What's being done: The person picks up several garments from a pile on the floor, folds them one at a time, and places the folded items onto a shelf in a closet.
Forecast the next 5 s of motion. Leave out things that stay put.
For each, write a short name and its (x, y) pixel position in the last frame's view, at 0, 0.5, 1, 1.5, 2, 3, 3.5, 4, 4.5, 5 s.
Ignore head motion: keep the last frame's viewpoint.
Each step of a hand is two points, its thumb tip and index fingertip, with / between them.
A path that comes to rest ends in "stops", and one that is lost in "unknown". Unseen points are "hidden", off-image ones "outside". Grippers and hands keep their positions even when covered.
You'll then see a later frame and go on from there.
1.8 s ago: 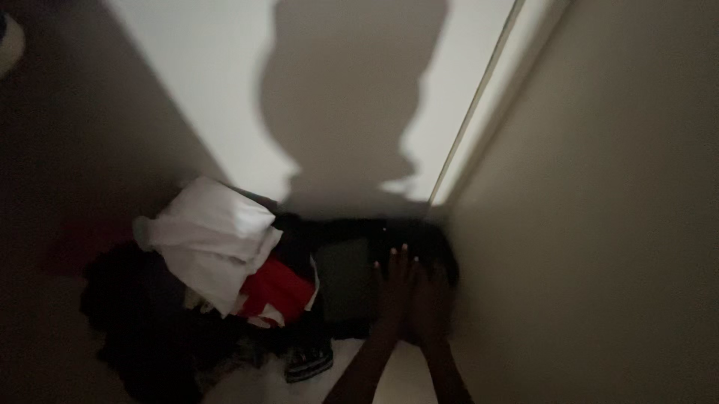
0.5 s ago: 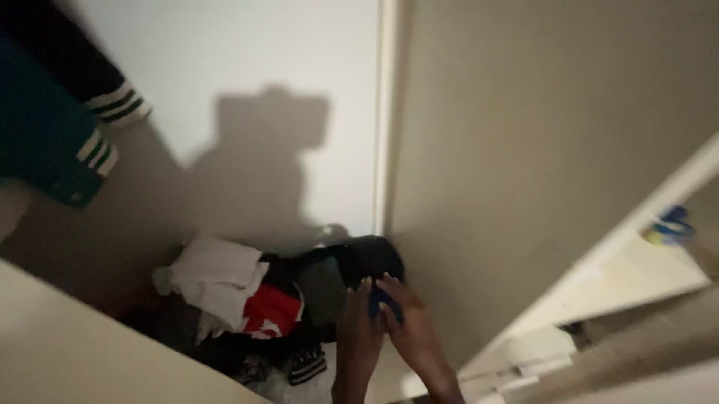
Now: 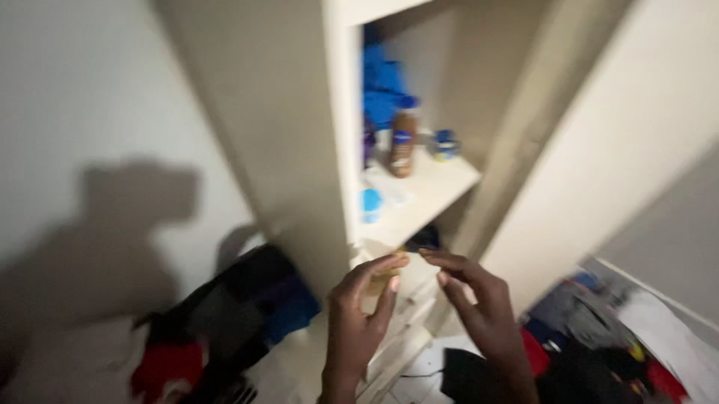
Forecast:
left hand: (395, 280)/(397, 257) (644, 271)/(651, 245) outside outside outside unknown
right hand: (441, 276)/(430, 259) outside outside outside outside unknown

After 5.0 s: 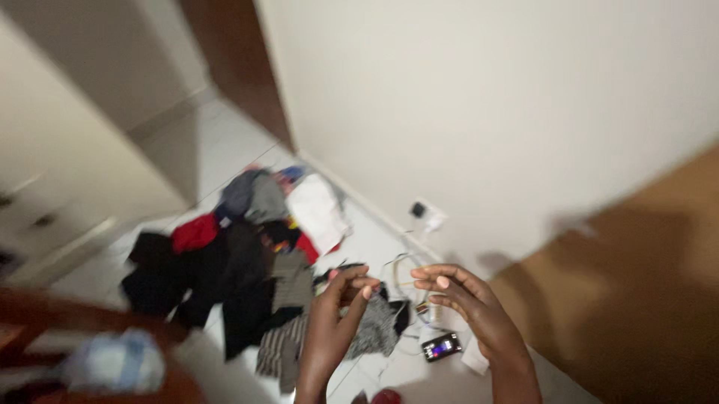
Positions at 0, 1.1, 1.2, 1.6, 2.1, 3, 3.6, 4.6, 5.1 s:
black-and-white floral patterned garment: (371, 329) (371, 329) (371, 314) (388, 325) (358, 305) (306, 239) (272, 227) (273, 241) (282, 236)
left hand: (369, 287)/(366, 266) (320, 300)/(312, 294) (324, 303)/(316, 297) (322, 308)/(316, 302) (303, 285)/(300, 275) (241, 244)/(241, 243) (148, 159)/(149, 155) (272, 266)/(219, 248) (204, 239)/(215, 230)
right hand: (438, 280)/(424, 274) (345, 282)/(345, 285) (343, 286)/(345, 287) (335, 285)/(333, 287) (323, 267)/(321, 270) (285, 174)/(280, 173) (324, 255)/(331, 241) (206, 185)/(202, 194) (253, 194)/(238, 189)

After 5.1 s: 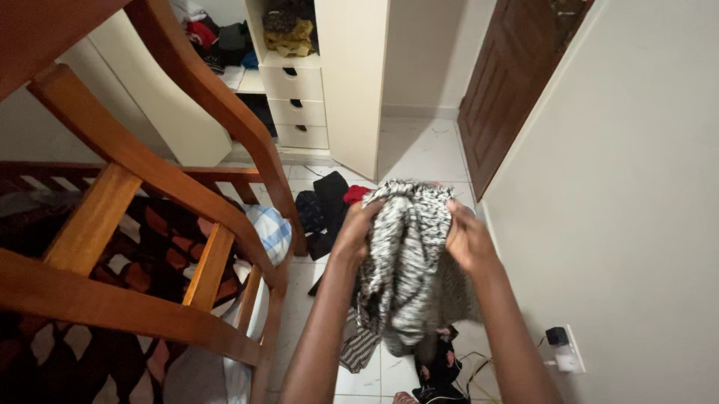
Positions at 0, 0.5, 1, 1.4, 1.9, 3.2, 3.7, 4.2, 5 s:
black-and-white floral patterned garment: (409, 258) (407, 251) (410, 239) (407, 246) (423, 234) (394, 288) (398, 265) (396, 260) (422, 259)
left hand: (383, 205)/(394, 206) (384, 178)/(387, 180) (339, 177)/(338, 185) (345, 209)/(349, 222) (302, 162)/(310, 172) (341, 242)/(317, 225) (330, 240)/(329, 217) (332, 202)/(329, 191) (294, 177)/(285, 166)
right hand: (449, 204)/(438, 192) (467, 243)/(448, 232) (509, 204)/(488, 202) (495, 192)/(479, 188) (546, 188)/(531, 191) (478, 236)/(470, 241) (470, 213)/(470, 203) (505, 213)/(506, 206) (641, 206)/(626, 186)

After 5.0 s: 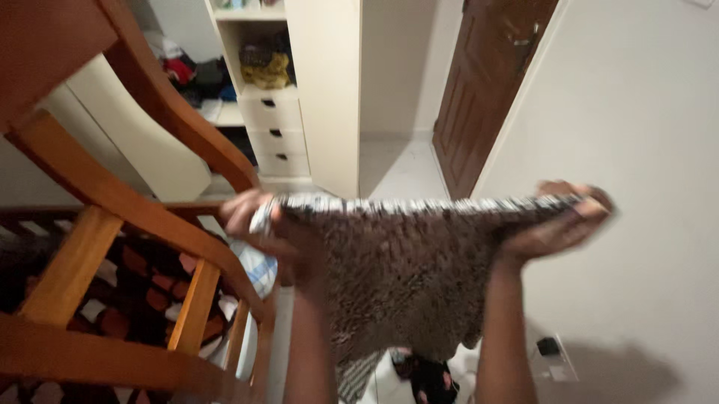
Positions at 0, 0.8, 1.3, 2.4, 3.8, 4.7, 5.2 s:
black-and-white floral patterned garment: (404, 275) (401, 240) (395, 236) (391, 237) (385, 235) (393, 290) (392, 294)
left hand: (273, 206)/(264, 196) (400, 145)/(394, 140) (396, 176)/(389, 170) (381, 173)/(376, 166) (405, 134)/(413, 132) (377, 214)/(375, 210) (373, 251)/(391, 259)
right hand: (596, 207)/(582, 190) (425, 141)/(419, 142) (469, 216)/(476, 209) (464, 175)/(465, 177) (387, 240)/(410, 199) (467, 183)/(419, 208) (437, 199)/(419, 210)

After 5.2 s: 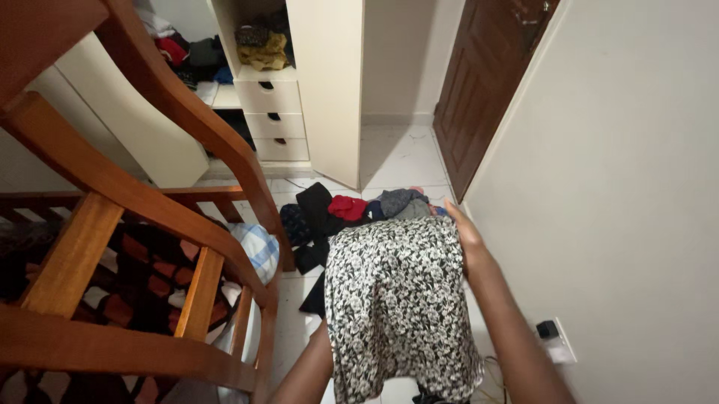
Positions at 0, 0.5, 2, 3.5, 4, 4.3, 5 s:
black-and-white floral patterned garment: (399, 297) (382, 254) (405, 282) (364, 225) (349, 150) (349, 118) (288, 81)
left hand: (381, 254)/(399, 262) (362, 229)/(389, 239) (361, 259)/(378, 258) (338, 201)/(347, 208) (325, 133)/(333, 137) (325, 100)/(331, 106) (261, 53)/(268, 67)
right hand: (445, 202)/(427, 212) (461, 297)/(434, 299) (460, 245)/(456, 242) (394, 201)/(385, 205) (370, 131)/(372, 132) (369, 99)/(371, 107) (306, 71)/(312, 84)

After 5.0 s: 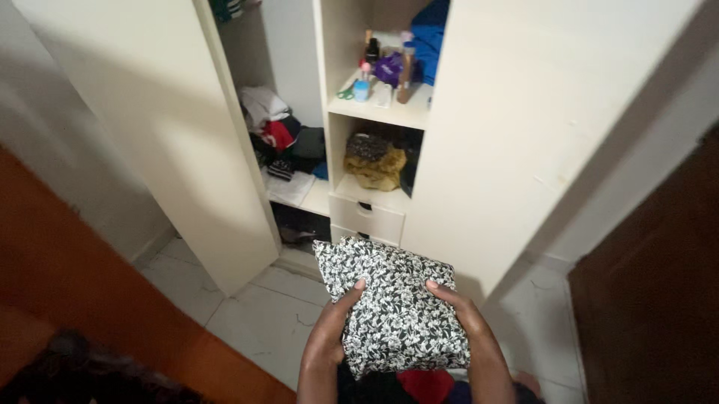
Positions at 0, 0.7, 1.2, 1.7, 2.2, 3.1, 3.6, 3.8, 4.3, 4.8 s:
black-and-white floral patterned garment: (395, 307) (317, 171) (292, 114) (254, 81) (258, 59) (296, 69) (295, 56) (290, 53) (291, 59) (291, 59)
left hand: (364, 284)/(369, 284) (289, 157)/(302, 173) (263, 107)/(272, 119) (224, 60)/(238, 76) (234, 37)/(246, 50) (283, 72)/(284, 82) (286, 58)/(287, 62) (288, 62)/(289, 66) (294, 74)/(294, 73) (288, 54)/(285, 48)
right hand: (429, 287)/(430, 289) (338, 154)/(333, 168) (306, 94)/(303, 111) (278, 73)/(275, 87) (282, 57)/(283, 78) (309, 57)/(312, 69) (310, 52)/(315, 61) (305, 48)/(313, 55) (293, 66)/(305, 65) (293, 65)/(304, 56)

